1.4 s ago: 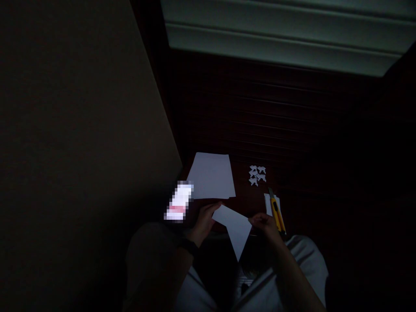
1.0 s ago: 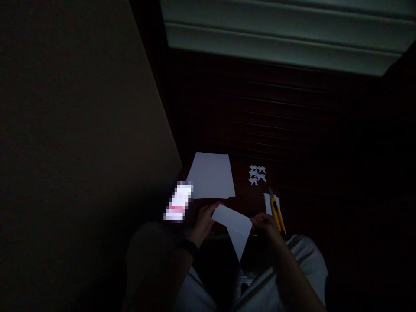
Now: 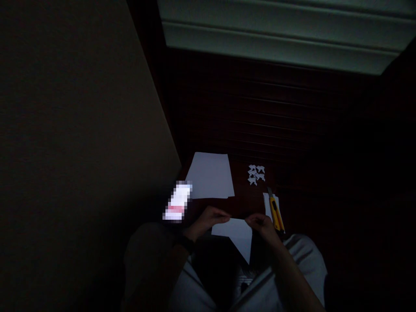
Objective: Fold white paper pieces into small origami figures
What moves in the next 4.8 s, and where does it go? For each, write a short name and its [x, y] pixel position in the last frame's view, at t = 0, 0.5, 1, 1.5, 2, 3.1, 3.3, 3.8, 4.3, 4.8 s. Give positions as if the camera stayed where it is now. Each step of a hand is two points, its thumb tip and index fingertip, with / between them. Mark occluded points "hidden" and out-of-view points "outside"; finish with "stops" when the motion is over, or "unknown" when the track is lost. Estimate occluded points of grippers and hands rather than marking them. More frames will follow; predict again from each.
folded white paper sheet: [238, 234] [240, 234] [240, 235] [243, 235] [243, 233] [243, 233] [243, 233] [242, 234] [242, 233] [239, 225]
left hand: [228, 220]/[230, 217] [237, 224]/[237, 223] [239, 224]/[238, 223] [238, 225]/[235, 223] [225, 224]/[223, 224] [231, 216]/[231, 217] [232, 217]/[232, 217] [232, 218]/[232, 218] [229, 214]/[229, 215] [225, 209]/[226, 208]
right hand: [249, 221]/[249, 221] [248, 221]/[249, 222] [248, 221]/[249, 223] [249, 219]/[250, 221] [252, 217]/[253, 219] [252, 217]/[252, 219] [252, 218]/[252, 219] [242, 218]/[243, 220] [254, 219]/[255, 221] [271, 209]/[280, 209]

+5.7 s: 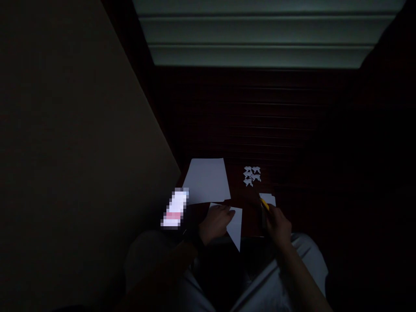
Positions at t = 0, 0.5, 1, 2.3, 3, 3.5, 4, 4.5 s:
folded white paper sheet: [234, 222] [235, 223] hidden [225, 212] [229, 212] [225, 209] [232, 217] [228, 220]
yellow utility knife: [267, 208] [269, 207] [268, 207] [242, 231] [246, 234] [250, 221] [250, 217] [247, 220]
left hand: [229, 225]/[237, 215] [229, 217]/[234, 213] unknown
right hand: [267, 215]/[268, 205] [267, 213]/[270, 204] [267, 213]/[270, 204] [249, 242]/[245, 226] [247, 241]/[243, 227] [257, 226]/[251, 217] stops

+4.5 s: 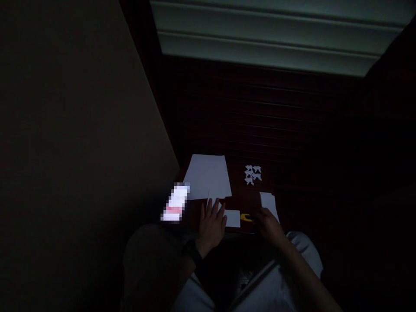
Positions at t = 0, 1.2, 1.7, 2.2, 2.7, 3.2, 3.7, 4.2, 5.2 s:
folded white paper sheet: [229, 217] [220, 214] [220, 214] [219, 215] [219, 215] [219, 215] [219, 216] [224, 218] hidden
yellow utility knife: [248, 218] [243, 223] [244, 225] [244, 225] [244, 226] [245, 228] [247, 229] [247, 229] [243, 225]
left hand: [227, 218]/[228, 204] [234, 219]/[238, 207] unknown
right hand: [256, 222]/[250, 213] [247, 228]/[242, 215] [245, 229]/[240, 221] [245, 229]/[240, 221] [245, 229]/[239, 221] [248, 231]/[241, 224] [249, 233]/[243, 225] [249, 233]/[243, 224] [241, 230]/[238, 221]

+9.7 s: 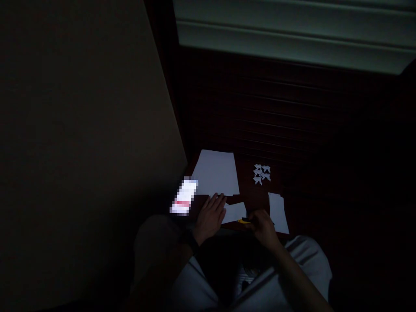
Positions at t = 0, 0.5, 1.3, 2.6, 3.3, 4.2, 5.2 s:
yellow utility knife: [246, 221] [245, 221] [245, 223] [243, 223] [241, 225] [242, 225] [265, 213]
right hand: [250, 224]/[250, 219] [247, 225]/[249, 221] [250, 225]/[253, 224] [248, 228]/[248, 224] [244, 227]/[241, 223] [248, 229]/[245, 229] [266, 215]/[272, 211]

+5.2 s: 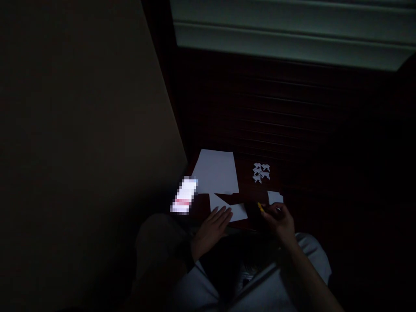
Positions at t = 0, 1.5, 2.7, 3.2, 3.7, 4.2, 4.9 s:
yellow utility knife: [264, 211] [263, 200] [249, 214] [248, 214] [247, 217] stops
left hand: [228, 232]/[234, 216] [220, 209]/[215, 198] [225, 201]/[225, 201] [232, 208]/[241, 202] [237, 214]/[244, 206] [237, 213]/[243, 204] [219, 224]/[224, 213]
right hand: [265, 213]/[270, 209] [253, 199]/[254, 195] [248, 218]/[241, 209] [248, 219]/[242, 210] [247, 221]/[240, 213] stops

